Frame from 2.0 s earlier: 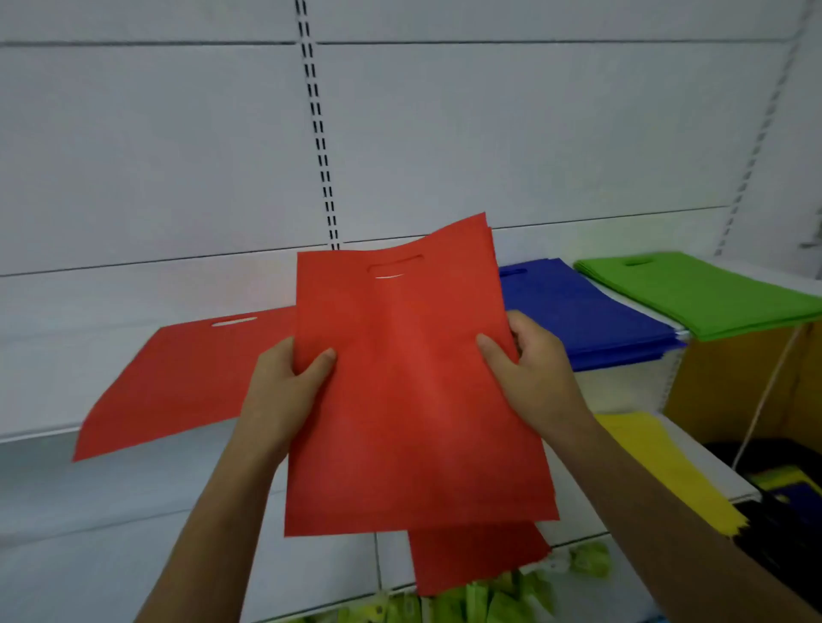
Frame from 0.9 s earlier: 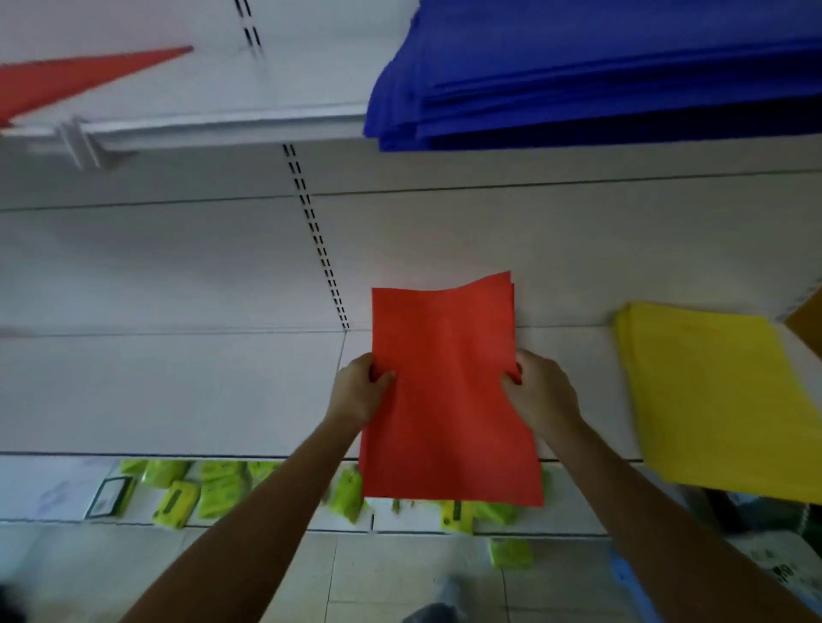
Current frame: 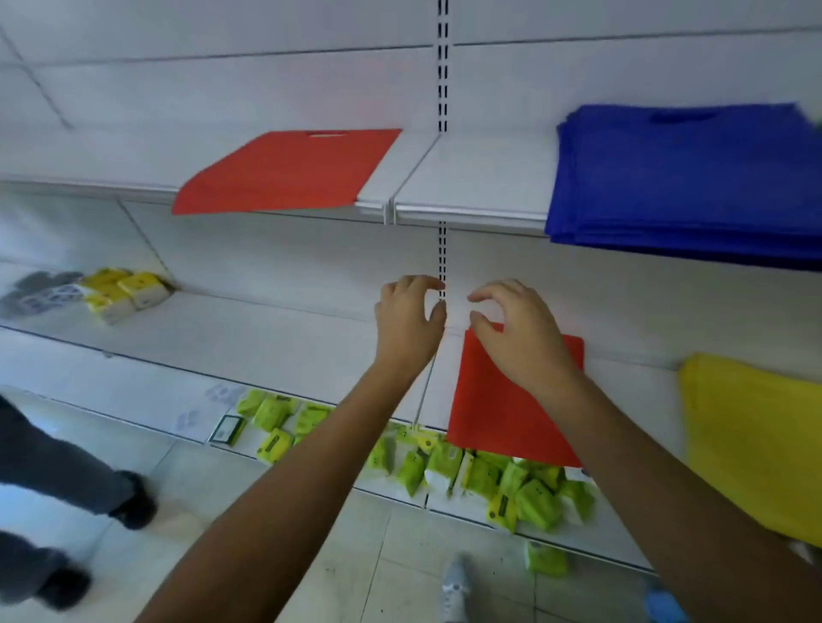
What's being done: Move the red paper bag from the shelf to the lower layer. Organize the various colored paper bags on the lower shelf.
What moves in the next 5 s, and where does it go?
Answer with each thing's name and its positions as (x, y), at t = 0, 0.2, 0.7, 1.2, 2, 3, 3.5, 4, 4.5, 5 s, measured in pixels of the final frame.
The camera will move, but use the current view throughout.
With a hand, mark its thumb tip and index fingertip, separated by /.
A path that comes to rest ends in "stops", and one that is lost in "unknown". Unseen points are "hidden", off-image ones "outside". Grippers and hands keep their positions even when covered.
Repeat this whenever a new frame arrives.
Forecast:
red bag with cut-out handle: (293, 167) (293, 167) (293, 167) (315, 183) (319, 142) (613, 469) (537, 438) (515, 403) (528, 392) (563, 323)
left hand: (440, 301)/(442, 283) (385, 226)/(391, 214) (241, 133)/(233, 147) (264, 147)/(242, 163) (260, 104)/(265, 111) (525, 370)/(518, 391) (480, 383)/(479, 390) (467, 383)/(458, 367) (487, 377)/(481, 357) (639, 214)/(673, 222)
right hand: (475, 313)/(469, 297) (468, 226)/(461, 213) (380, 162)/(404, 166) (334, 147)/(382, 144) (351, 88)/(359, 85) (796, 486)/(780, 476) (617, 416)/(618, 413) (569, 399)/(570, 391) (568, 406)/(569, 398) (788, 270)/(769, 259)

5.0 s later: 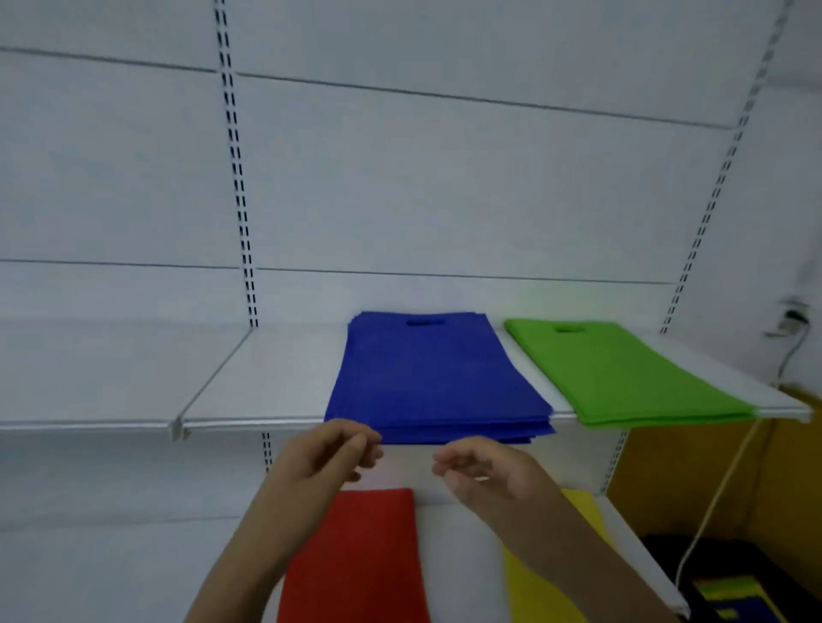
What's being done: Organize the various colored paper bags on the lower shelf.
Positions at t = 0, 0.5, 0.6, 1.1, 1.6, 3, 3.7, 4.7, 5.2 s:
stack of blue bags: (430, 372) (430, 378) (428, 379) (427, 398) (430, 399) (433, 408) (438, 389) (429, 377) (427, 376)
left hand: (360, 435)/(380, 439) (342, 327)/(369, 344) (353, 319)/(376, 338) (339, 303)/(346, 315) (359, 305)/(375, 316) (367, 316)/(383, 324) (349, 318)/(361, 323) (405, 413)/(403, 400) (408, 430)/(407, 406)
right hand: (440, 472)/(431, 464) (526, 342)/(502, 358) (518, 337)/(497, 352) (510, 314)/(507, 330) (481, 298)/(464, 313) (495, 319)/(472, 325) (511, 320)/(497, 330) (452, 404)/(448, 398) (471, 432)/(459, 408)

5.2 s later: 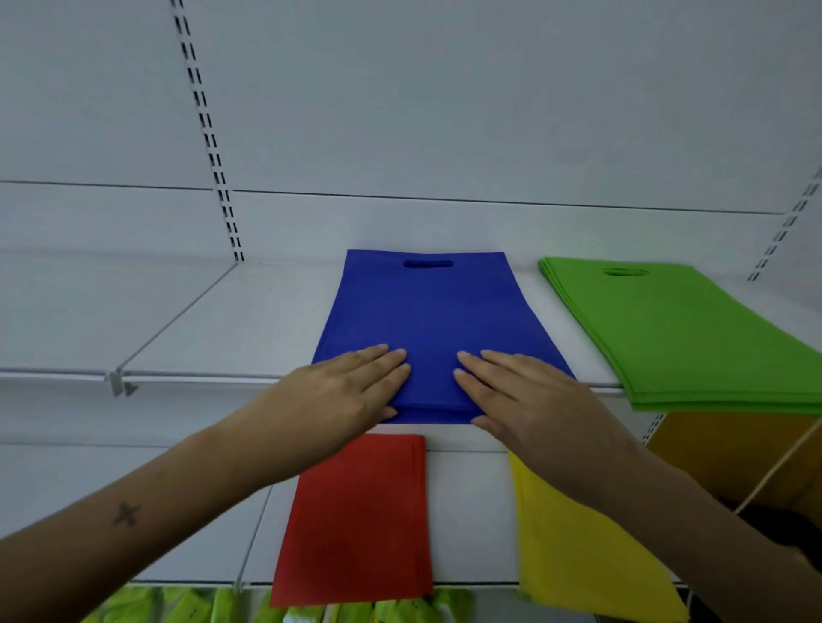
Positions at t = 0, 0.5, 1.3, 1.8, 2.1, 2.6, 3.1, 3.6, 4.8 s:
left hand: (388, 405)/(395, 370) (362, 412)/(395, 369) (374, 408)/(408, 378) (392, 411)/(405, 373) (397, 395)/(405, 367) (399, 405)/(404, 372) (397, 394)/(408, 380) (400, 391)/(407, 367) (391, 409)/(405, 380)
right hand: (472, 411)/(463, 375) (477, 404)/(464, 371) (483, 411)/(460, 376) (472, 411)/(458, 373) (466, 399)/(454, 364) (459, 400)/(454, 363) (461, 387)/(453, 368) (462, 385)/(453, 360) (466, 407)/(460, 376)

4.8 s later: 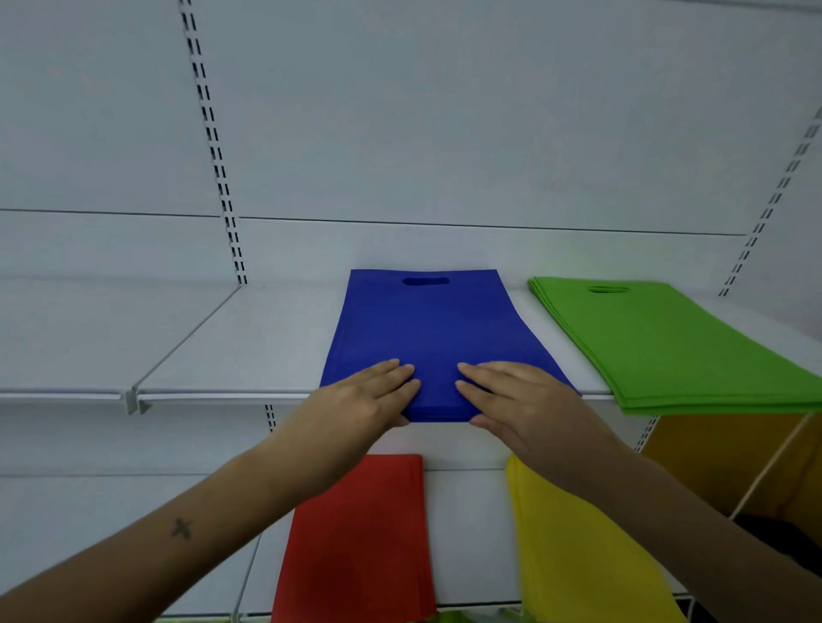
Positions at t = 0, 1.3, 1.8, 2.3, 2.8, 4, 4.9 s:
stack of blue bags: (433, 339) (431, 340) (434, 339) (432, 352) (431, 356) (435, 346) (436, 341)
left hand: (400, 420)/(411, 392) (297, 310)/(316, 316) (330, 306)/(343, 317) (352, 257)/(373, 273) (346, 259)/(347, 266) (339, 258)/(340, 276) (321, 280)/(325, 291)
right hand: (470, 415)/(462, 388) (586, 323)/(546, 336) (612, 337)/(575, 353) (516, 256)/(492, 281) (519, 258)/(503, 282) (516, 255)/(510, 275) (548, 280)/(532, 294)

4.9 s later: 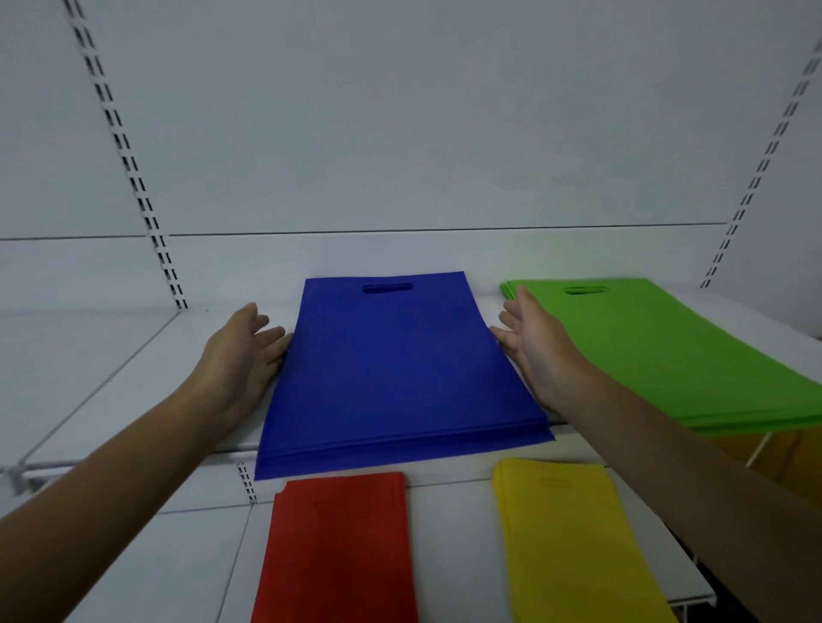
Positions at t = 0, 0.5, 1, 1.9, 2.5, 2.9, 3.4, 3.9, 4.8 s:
left hand: (256, 307)/(269, 316) (263, 303)/(275, 316) (265, 310)/(276, 313) (276, 345)/(283, 317) (269, 346)/(277, 324) (270, 340)/(275, 322) (263, 350)/(274, 334) (271, 341)/(271, 329) (284, 327)/(305, 325)
right hand: (517, 291)/(503, 304) (520, 288)/(505, 302) (509, 297)/(482, 302) (511, 328)/(499, 308) (513, 317)/(499, 309) (512, 312)/(503, 315) (528, 324)/(513, 321) (510, 311)/(487, 333) (499, 307)/(475, 322)

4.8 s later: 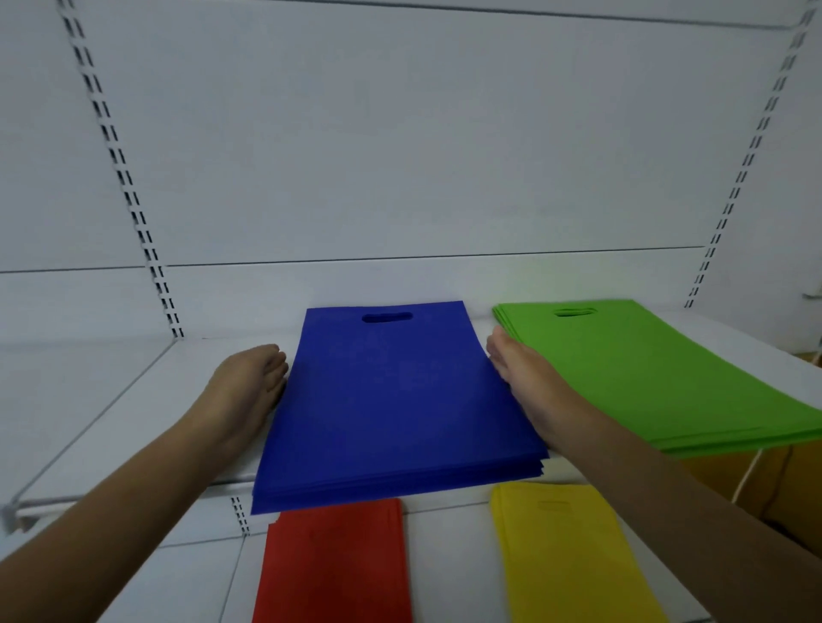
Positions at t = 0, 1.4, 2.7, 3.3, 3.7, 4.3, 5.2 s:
stack of blue bags: (394, 397) (392, 403) (394, 401) (401, 401) (401, 403) (401, 404) (360, 399)
left hand: (281, 356)/(302, 353) (281, 305)/(305, 312) (228, 369)/(249, 377) (241, 372)/(258, 379) (241, 404)/(263, 395) (224, 394)/(252, 406) (200, 388)/(223, 398)
right hand: (491, 333)/(468, 347) (473, 287)/(463, 309) (535, 347)/(510, 358) (534, 347)/(507, 354) (547, 360)/(516, 364) (543, 361)/(511, 367) (481, 361)/(450, 369)

